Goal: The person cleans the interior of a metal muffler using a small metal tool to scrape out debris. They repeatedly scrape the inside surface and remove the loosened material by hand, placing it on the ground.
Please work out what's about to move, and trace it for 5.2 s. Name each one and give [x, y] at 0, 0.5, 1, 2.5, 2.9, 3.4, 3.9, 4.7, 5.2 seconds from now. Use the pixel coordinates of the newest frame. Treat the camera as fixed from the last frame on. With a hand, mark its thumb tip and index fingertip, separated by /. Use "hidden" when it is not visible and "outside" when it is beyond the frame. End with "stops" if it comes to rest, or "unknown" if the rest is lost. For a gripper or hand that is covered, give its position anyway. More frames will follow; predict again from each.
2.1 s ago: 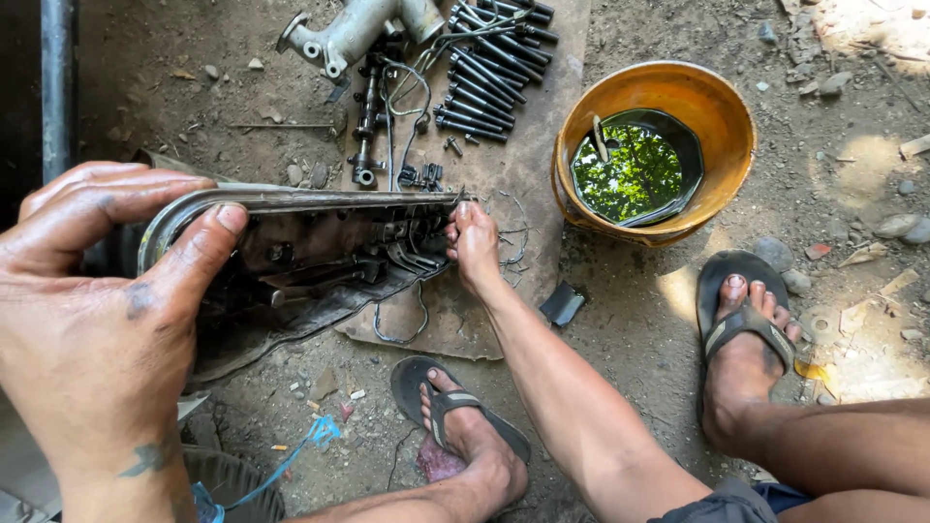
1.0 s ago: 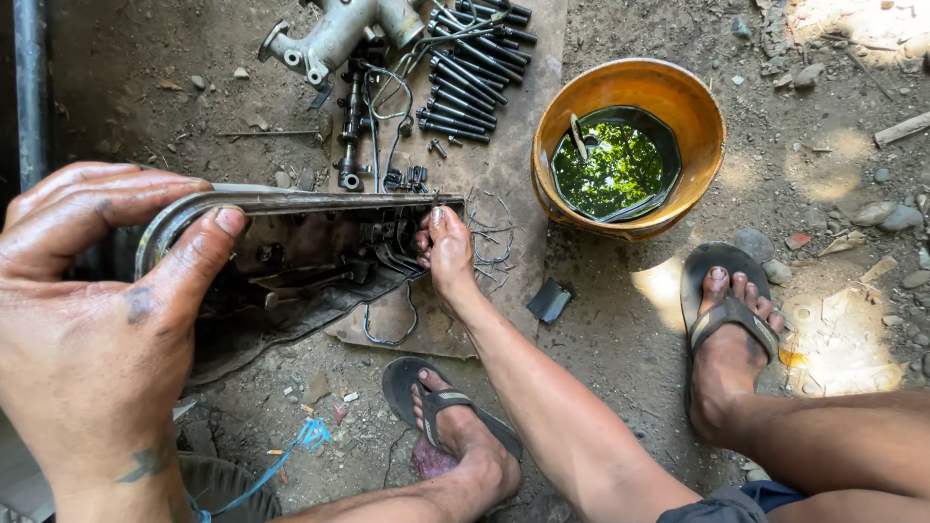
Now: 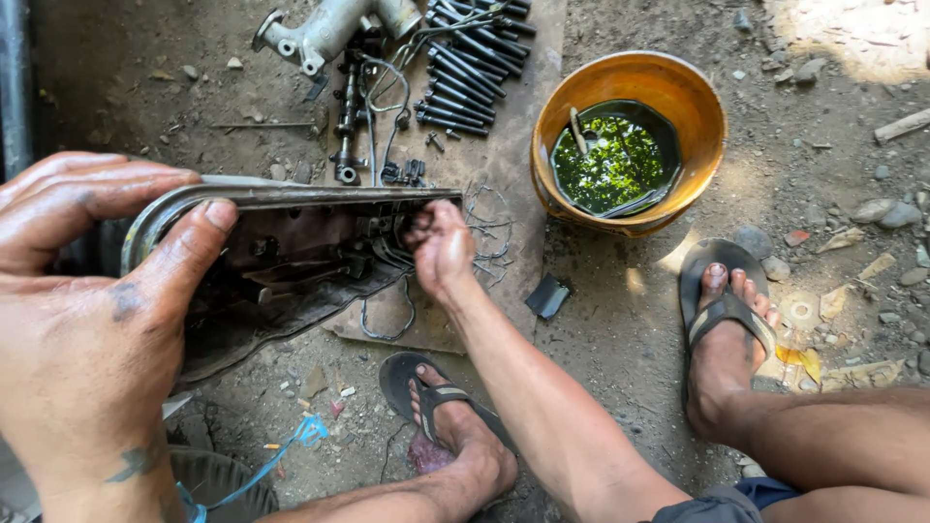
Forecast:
long metal engine cover (muffler): [276, 241] [265, 244] [271, 239] [266, 244] [264, 245] [258, 247] [257, 249] [265, 256] [266, 247]
small metal scraper blade: [429, 208] [435, 199] [435, 200] [449, 208] [445, 226] [441, 208] [434, 209] [428, 216] [462, 197]
left hand: [218, 192]/[180, 186] [207, 198]/[179, 194] [217, 189]/[182, 182] [213, 196]/[176, 190] [208, 199]/[176, 192] [203, 202]/[165, 197] [200, 203]/[163, 197] [207, 217]/[175, 216] [202, 212]/[165, 202]
right hand: [435, 216]/[429, 207] [436, 195]/[438, 199] [436, 195]/[444, 201] [448, 210]/[432, 218] [448, 219]/[435, 217] [442, 213]/[431, 213] [437, 219]/[428, 218] [436, 216]/[431, 212] [466, 199]/[459, 219]

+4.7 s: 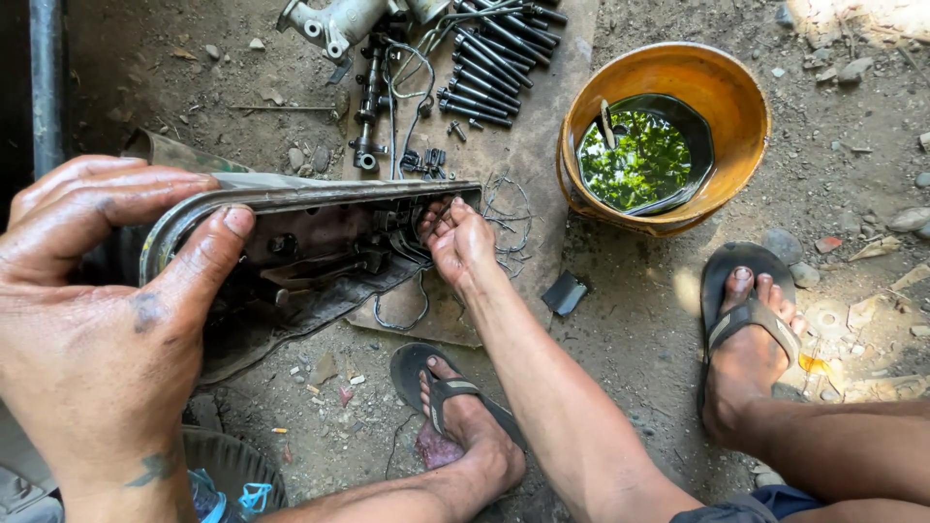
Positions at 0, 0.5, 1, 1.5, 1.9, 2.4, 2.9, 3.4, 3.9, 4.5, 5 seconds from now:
long metal engine cover (muffler): [294, 240] [294, 231] [297, 227] [311, 228] [308, 230] [306, 230] [300, 229] [301, 232] [307, 235] [307, 228] [294, 234]
small metal scraper blade: [448, 206] [484, 188] [469, 191] [448, 192] [441, 193] [447, 190] [442, 190] [432, 185] [442, 198] [433, 184] [451, 189]
left hand: [237, 198]/[205, 195] [231, 192]/[195, 180] [235, 182]/[204, 174] [258, 184]/[232, 179] [254, 188]/[224, 179] [245, 189]/[208, 179] [236, 187]/[199, 176] [235, 184]/[205, 167] [240, 189]/[211, 173] [241, 188]/[204, 177] [221, 192]/[185, 180]
right hand: [456, 206]/[451, 202] [488, 190]/[480, 211] [472, 199]/[454, 200] [445, 201]/[435, 214] [440, 204]/[427, 215] [447, 201]/[433, 209] [440, 200]/[425, 210] [429, 199]/[413, 211] [437, 207]/[420, 213] [431, 196]/[414, 210] [458, 196]/[449, 200]

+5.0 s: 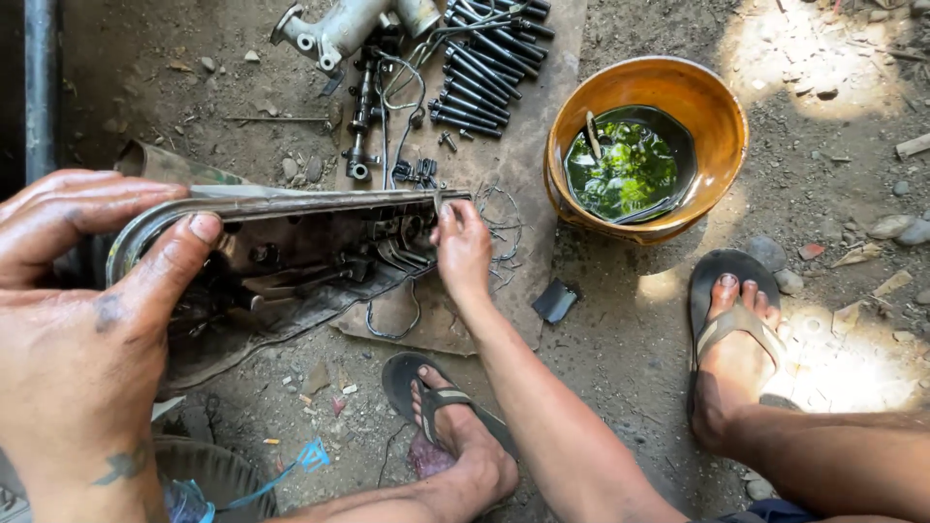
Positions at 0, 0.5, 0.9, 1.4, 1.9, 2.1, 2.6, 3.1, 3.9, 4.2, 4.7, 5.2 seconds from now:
small metal scraper blade: [439, 202] [441, 206] [449, 207] [471, 212] [460, 210] [495, 200] hidden hidden [440, 198] [441, 203] [446, 221] [465, 217]
left hand: [203, 209]/[167, 199] [208, 207]/[168, 198] [211, 208]/[170, 196] [209, 203]/[167, 190] [215, 204]/[171, 192] [213, 203]/[173, 193] [218, 201]/[173, 196] [213, 204]/[172, 199] [221, 201]/[182, 197] [216, 206]/[180, 200] [228, 208]/[189, 202] [226, 211]/[192, 200]
right hand: [446, 209]/[437, 212] [437, 207]/[438, 201] [440, 205]/[445, 202] [474, 215]/[468, 202] [462, 213]/[456, 199] [501, 218]/[503, 198] [463, 210]/[450, 200] [463, 205]/[458, 194] [436, 220]/[443, 207] [444, 220]/[442, 207] [449, 230]/[446, 220] [465, 233]/[464, 228]

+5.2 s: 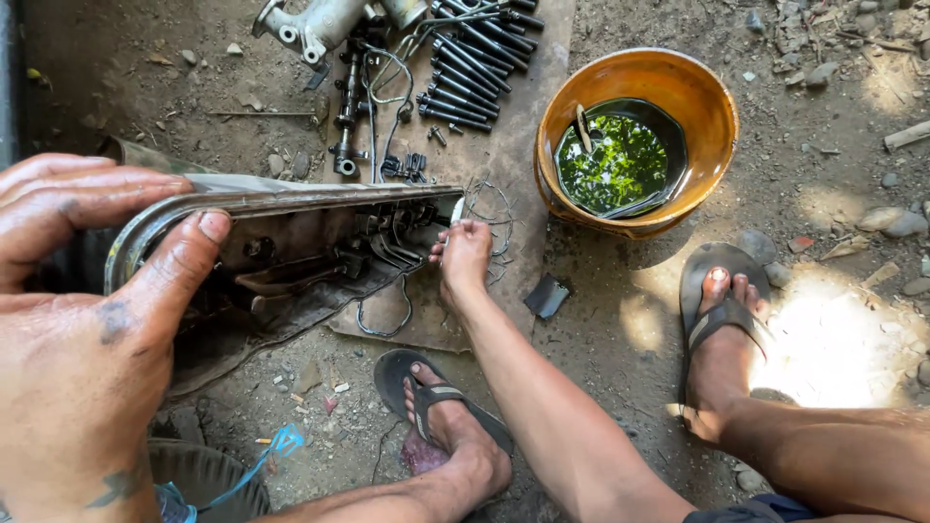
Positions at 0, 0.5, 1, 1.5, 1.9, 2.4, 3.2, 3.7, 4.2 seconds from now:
small metal scraper blade: [458, 211] [465, 225] [469, 199] [472, 197] [477, 212] [470, 217] [449, 221] [437, 206] [443, 206]
left hand: [209, 208]/[171, 197] [209, 203]/[164, 196] [203, 200]/[160, 191] [204, 196]/[163, 191] [203, 194]/[162, 189] [205, 193]/[157, 187] [203, 194]/[154, 188] [209, 197]/[161, 191] [199, 198]/[152, 196]
right hand: [458, 227]/[457, 222] [453, 219]/[456, 220] [477, 206]/[476, 203] [483, 203]/[480, 200] [475, 216]/[471, 208] [464, 212]/[463, 214] [449, 226]/[451, 225] [443, 209]/[439, 211] [448, 207]/[442, 201]

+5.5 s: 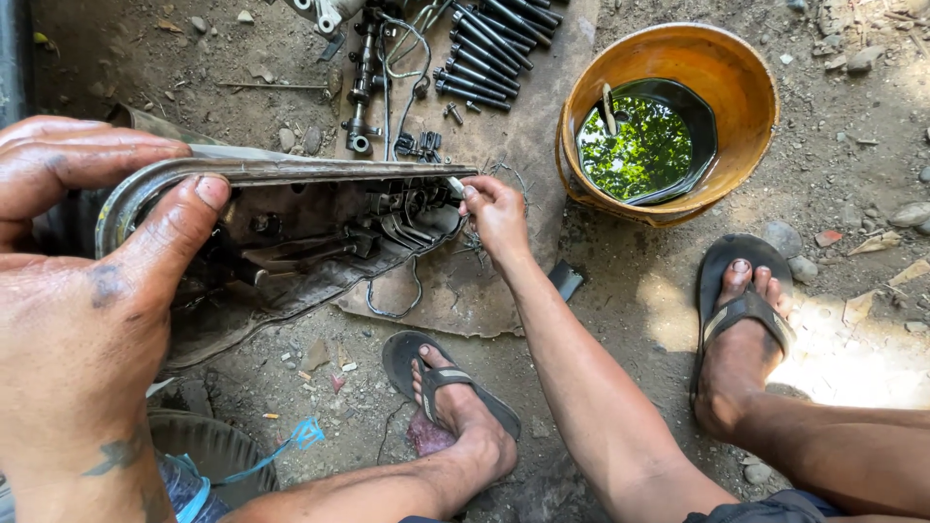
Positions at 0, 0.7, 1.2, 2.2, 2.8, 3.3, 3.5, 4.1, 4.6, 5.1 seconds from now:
small metal scraper blade: [459, 187] [471, 187] [477, 185] [496, 178] [496, 192] [501, 197] [495, 188] [489, 187] [468, 222] [449, 232]
left hand: [215, 167]/[164, 165] [231, 170]/[192, 165] [236, 168]/[199, 160] [224, 178]/[184, 174] [230, 177]/[191, 166] [220, 174]/[178, 172] [226, 175]/[188, 168] [219, 176]/[179, 169] [201, 167]/[156, 146] [209, 164]/[161, 144]
right hand: [469, 191]/[459, 183] [459, 185]/[465, 183] [459, 186]/[459, 182] [462, 178]/[460, 180] [459, 185]/[461, 185] [466, 200]/[465, 191] [451, 191]/[461, 180] [453, 191]/[460, 184] [452, 240]/[452, 226] [433, 243]/[433, 235]

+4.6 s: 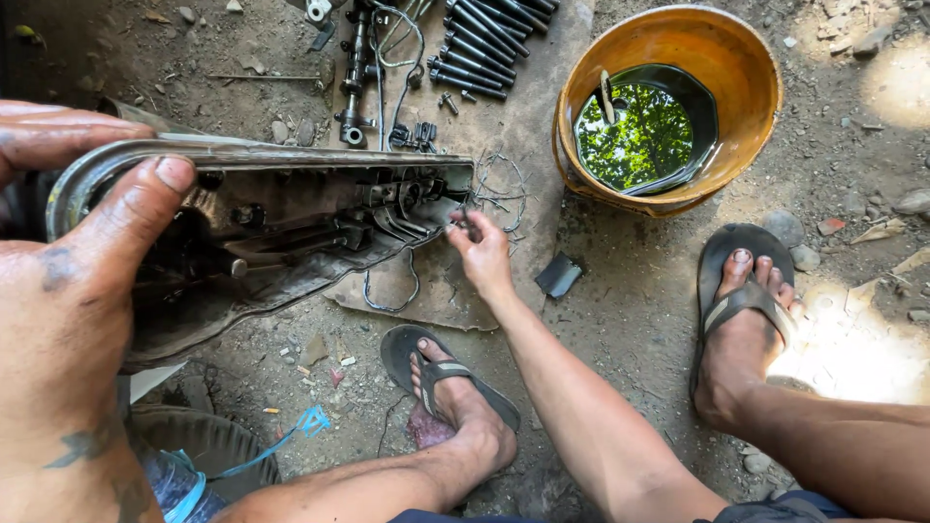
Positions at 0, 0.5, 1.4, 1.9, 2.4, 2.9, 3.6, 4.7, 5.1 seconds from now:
small metal scraper blade: [465, 212] [446, 222] [441, 227] [434, 227] [440, 230] [469, 209] [434, 232] stops
left hand: [179, 154]/[130, 133] [187, 151]/[135, 131] [169, 151]/[130, 126] [181, 148]/[135, 130] [175, 152]/[135, 132] [178, 149]/[134, 128] [190, 146]/[136, 130] stops
right hand: [449, 230]/[449, 217] [429, 234]/[430, 226] [443, 235]/[440, 238] [443, 231]/[440, 222] [447, 230]/[451, 246] [444, 211]/[481, 232] [411, 236]/[426, 246] [420, 234]/[437, 243] [449, 233]/[438, 236]

